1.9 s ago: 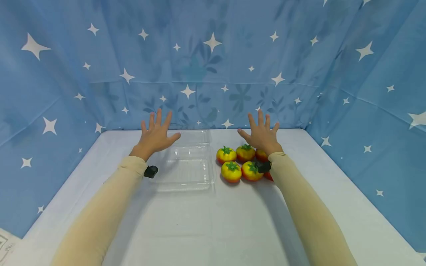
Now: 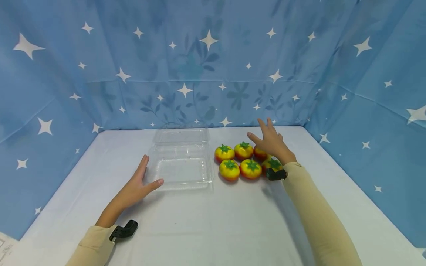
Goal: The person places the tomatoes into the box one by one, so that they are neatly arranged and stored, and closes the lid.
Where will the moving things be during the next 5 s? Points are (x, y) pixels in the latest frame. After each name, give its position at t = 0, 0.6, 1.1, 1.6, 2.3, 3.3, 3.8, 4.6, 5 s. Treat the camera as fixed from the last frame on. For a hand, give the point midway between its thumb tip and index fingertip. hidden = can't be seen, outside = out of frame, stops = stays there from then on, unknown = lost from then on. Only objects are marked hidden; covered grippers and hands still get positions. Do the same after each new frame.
red and yellow tomato: (272, 168) (272, 168) (272, 168) (272, 168) (275, 166) (250, 153) (226, 146) (183, 153) (168, 163)
right hand: (257, 127) (266, 137) (271, 158) (271, 168) (277, 164) (251, 149) (228, 146) (184, 152) (168, 163)

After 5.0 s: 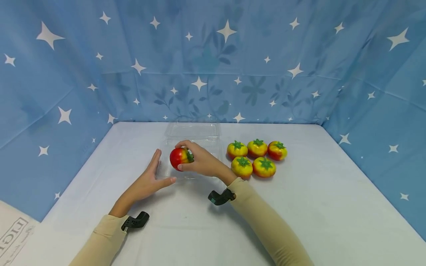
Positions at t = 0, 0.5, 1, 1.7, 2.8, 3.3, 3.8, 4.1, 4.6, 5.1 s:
red and yellow tomato: (181, 158) (175, 165) stops
right hand: (180, 158) (173, 165) (171, 165) (172, 163) (176, 158) (215, 130) (252, 121) (265, 122) (281, 132) (283, 141)

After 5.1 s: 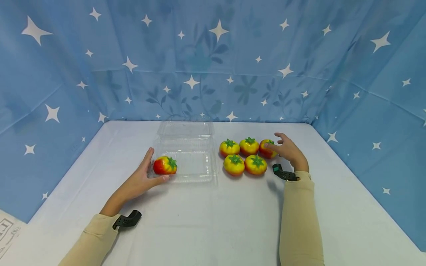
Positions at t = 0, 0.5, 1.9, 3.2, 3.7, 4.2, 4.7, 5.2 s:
red and yellow tomato: (268, 149) (269, 149) (276, 133) (245, 125) (232, 125) (216, 125) (189, 132) (179, 144)
right hand: (274, 139) (271, 144) (277, 126) (248, 121) (235, 121) (219, 121) (191, 129) (179, 141)

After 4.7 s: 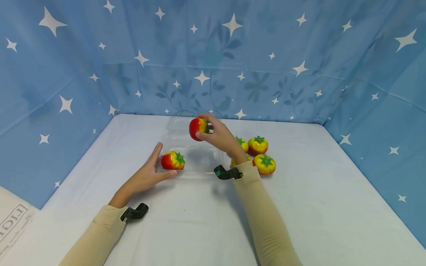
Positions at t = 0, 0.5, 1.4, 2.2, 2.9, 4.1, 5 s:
red and yellow tomato: (199, 129) (188, 140) (182, 146) (179, 145) stops
right hand: (200, 126) (188, 137) (182, 142) (181, 141) (181, 141) (224, 117) (259, 125)

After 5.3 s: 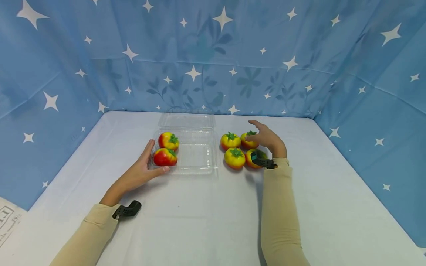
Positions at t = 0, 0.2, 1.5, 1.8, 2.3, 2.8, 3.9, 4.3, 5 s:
red and yellow tomato: (250, 140) (250, 140) (252, 133) (250, 126) (232, 122) (215, 125) (190, 134) (188, 138) (187, 140)
right hand: (250, 129) (249, 132) (251, 130) (251, 123) (234, 119) (217, 121) (191, 130) (189, 133) (188, 137)

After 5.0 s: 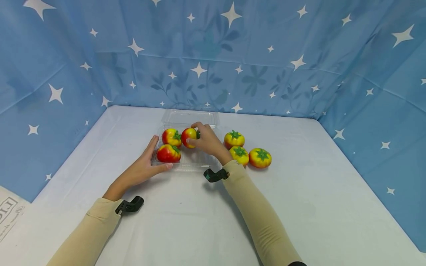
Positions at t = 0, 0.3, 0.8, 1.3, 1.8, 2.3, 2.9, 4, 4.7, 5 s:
right hand: (192, 135) (192, 135) (192, 135) (194, 135) (194, 134) (197, 131) (207, 117) (243, 115) (263, 124) (264, 137)

